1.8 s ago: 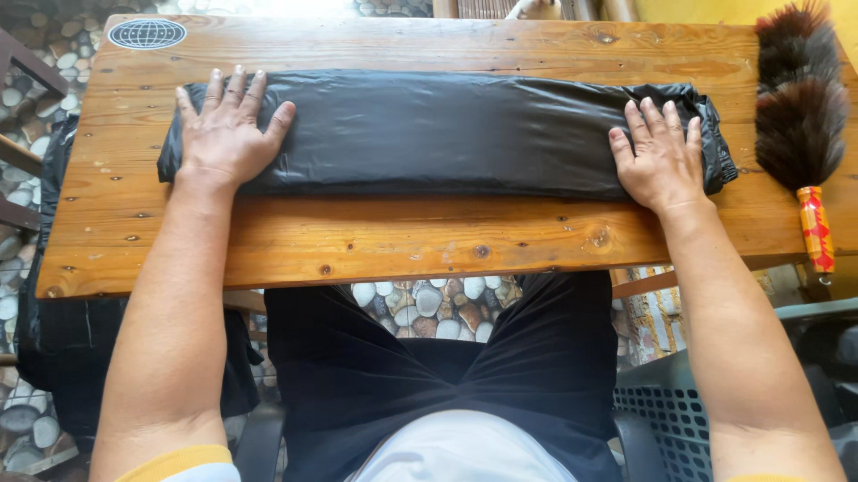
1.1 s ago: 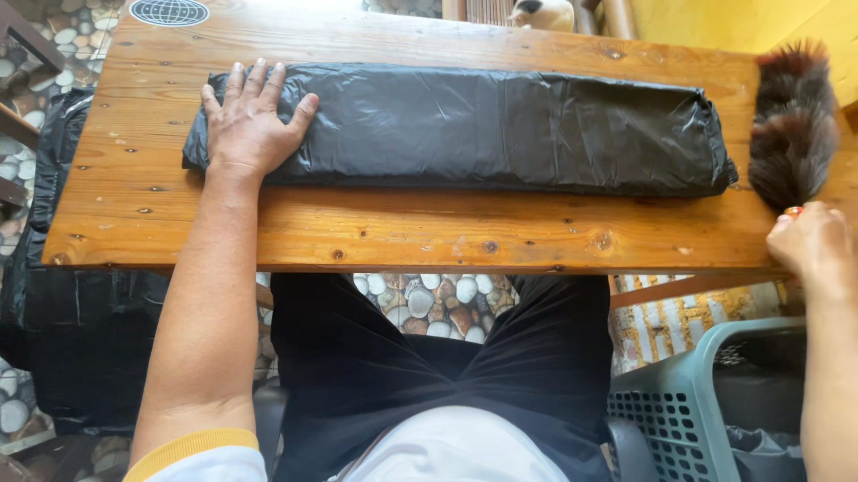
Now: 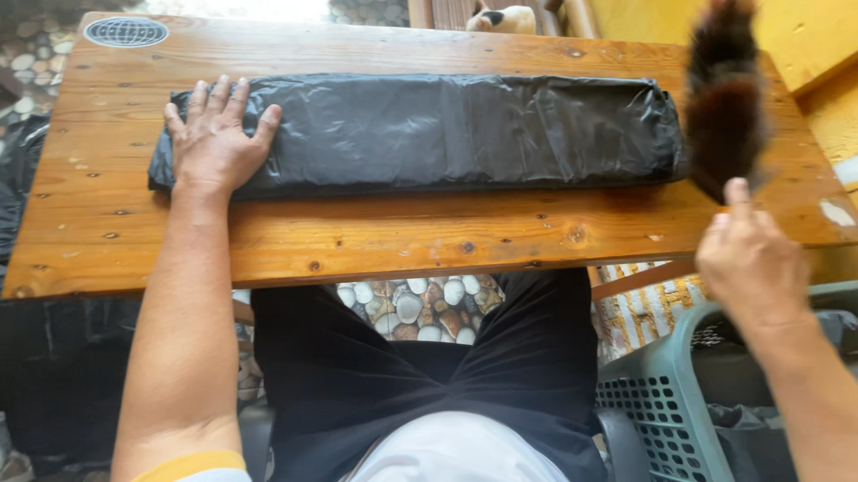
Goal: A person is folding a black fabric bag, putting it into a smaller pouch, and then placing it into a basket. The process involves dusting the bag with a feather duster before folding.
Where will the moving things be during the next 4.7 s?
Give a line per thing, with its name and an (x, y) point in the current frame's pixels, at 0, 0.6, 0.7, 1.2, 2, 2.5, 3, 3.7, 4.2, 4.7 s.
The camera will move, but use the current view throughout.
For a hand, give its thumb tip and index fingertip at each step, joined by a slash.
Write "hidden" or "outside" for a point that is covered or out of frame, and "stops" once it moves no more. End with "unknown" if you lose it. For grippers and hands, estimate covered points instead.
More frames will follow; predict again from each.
black fabric bag: (422, 134) (419, 138) (433, 137) (438, 133) (444, 151) (452, 155) (454, 152) (460, 154) stops
feather duster with orange handle: (724, 127) (478, 160) (614, 145) (642, 141) (699, 134) stops
left hand: (277, 110)/(245, 80) (257, 95)/(230, 75) (269, 105)/(237, 81) (276, 112)/(240, 82) (276, 128)/(246, 95) (271, 131)/(243, 99) (261, 131)/(246, 96) (199, 161)/(154, 168) (192, 151)/(150, 147) (279, 166)/(238, 144)
right hand: (713, 228)/(734, 209) (547, 242)/(531, 203) (644, 216)/(639, 185) unknown

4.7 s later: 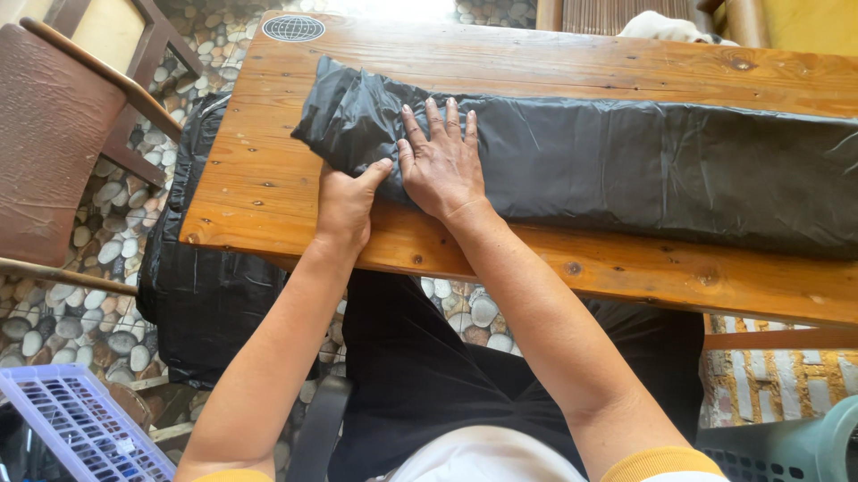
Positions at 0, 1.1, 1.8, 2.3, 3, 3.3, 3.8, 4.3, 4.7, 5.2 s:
black fabric bag: (586, 165) (613, 165) (595, 163) (620, 162) (628, 161) (634, 164) (643, 166) (659, 161) (655, 158) (672, 159)
left hand: (403, 155)/(371, 132) (405, 178)/(413, 112) (425, 169)/(438, 135) (435, 172)/(438, 150) (448, 184)/(439, 163) (437, 163)/(410, 139) (459, 161)/(417, 134) (492, 177)/(428, 117) (476, 186)/(441, 123) (495, 193)/(518, 130)
right hand: (399, 144)/(404, 111) (425, 142)/(422, 106) (452, 104)/(458, 83) (452, 104)/(454, 86) (444, 121)/(458, 96) (453, 131)/(457, 96) (476, 142)/(475, 89) (480, 140)/(493, 85) (489, 126)/(484, 94) (522, 91)/(539, 78)

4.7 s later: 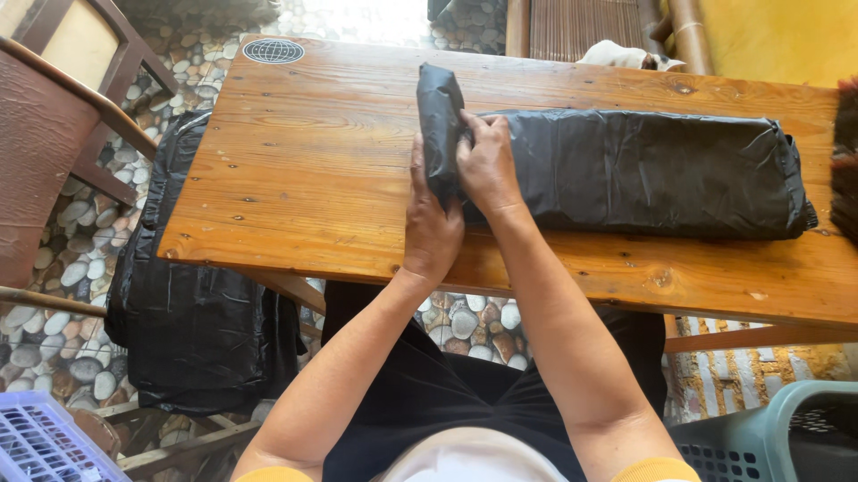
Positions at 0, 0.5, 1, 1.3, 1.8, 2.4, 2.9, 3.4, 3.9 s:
black fabric bag: (613, 171) (627, 172) (629, 173) (624, 173) (625, 175) (631, 178) (604, 180) (607, 183) (628, 180)
left hand: (451, 198)/(418, 140) (470, 205)/(489, 146) (505, 237)/(506, 166) (511, 236)/(506, 172) (502, 171)/(505, 136) (504, 170)/(506, 133) (509, 173)/(510, 140) (507, 174)/(508, 141) (507, 170)/(509, 132)
right hand: (463, 143)/(457, 114) (491, 111)/(507, 99) (510, 137)/(527, 107) (506, 139)/(512, 112) (513, 136)/(514, 117) (516, 186)/(515, 149) (639, 161)/(654, 138) (653, 163)/(667, 142) (512, 216)/(516, 178)

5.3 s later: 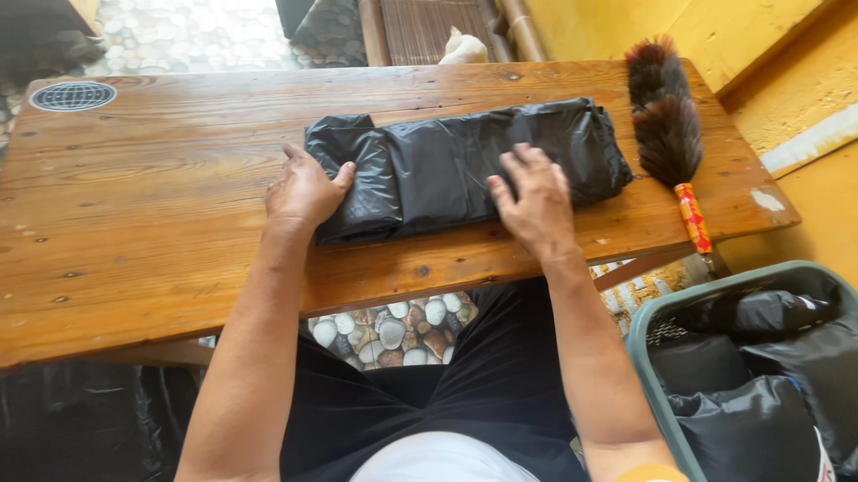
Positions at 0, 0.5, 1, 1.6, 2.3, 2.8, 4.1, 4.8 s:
black fabric bag: (463, 170) (460, 163) (463, 159) (455, 163) (419, 172) (412, 171) (381, 167) (378, 168)
right hand: (493, 179)/(502, 158) (586, 157)/(585, 170) (542, 155)/(559, 156) (545, 145)/(563, 128) (485, 173)/(474, 149) (503, 157)/(505, 121) (414, 211)/(418, 142) (431, 222)/(410, 164)

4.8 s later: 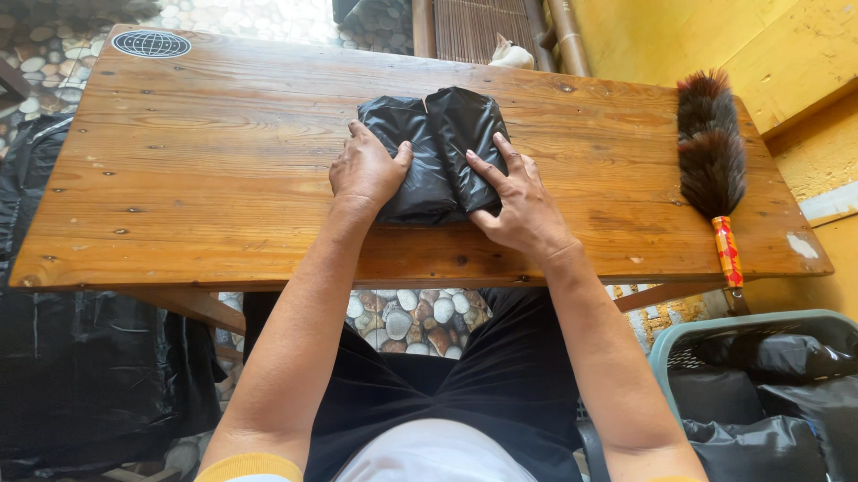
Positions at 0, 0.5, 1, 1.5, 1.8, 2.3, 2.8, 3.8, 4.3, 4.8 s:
black fabric bag: (434, 155) (439, 156) (432, 138) (411, 150) (429, 145) (444, 138) (456, 148) (498, 186) (502, 182) (492, 195)
left hand: (406, 144)/(352, 125) (411, 143)/(368, 139) (414, 127)/(393, 151) (415, 120)/(395, 142) (413, 127)/(402, 134) (437, 118)/(413, 144) (448, 137)/(422, 143) (497, 213)/(468, 143) (467, 188)/(410, 142) (442, 159)/(425, 156)
right hand: (478, 215)/(468, 156) (470, 187)/(518, 125) (450, 182)/(472, 114) (450, 201)/(439, 155) (467, 184)/(466, 168) (434, 203)/(476, 173) (453, 204)/(469, 180) (504, 173)/(526, 135) (535, 154)/(556, 128) (536, 166)/(556, 153)

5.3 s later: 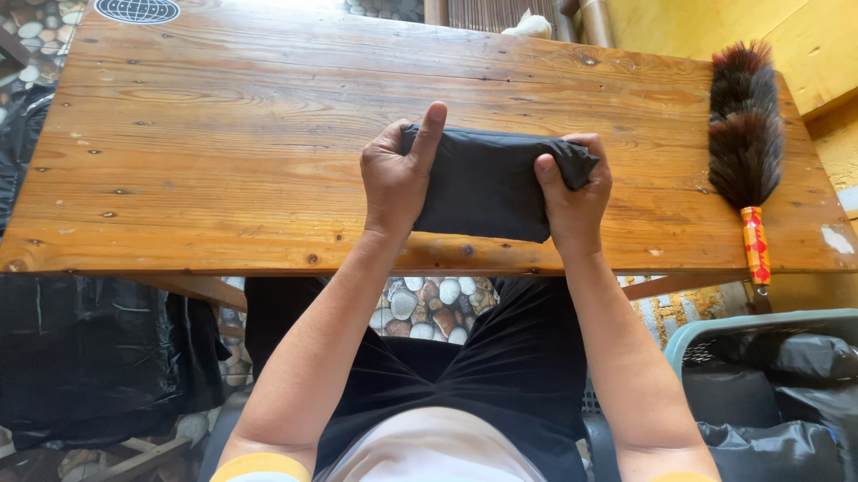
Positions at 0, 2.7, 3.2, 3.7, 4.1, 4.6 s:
black fabric bag: (489, 183) hidden hidden (453, 151) (498, 168) (507, 173)
black pouch with blue zipper: hidden outside outside outside (274, 92) (361, 105)
left hand: (428, 113)/(418, 159) outside outside outside (275, 144)/(269, 135) (415, 192)/(399, 176)

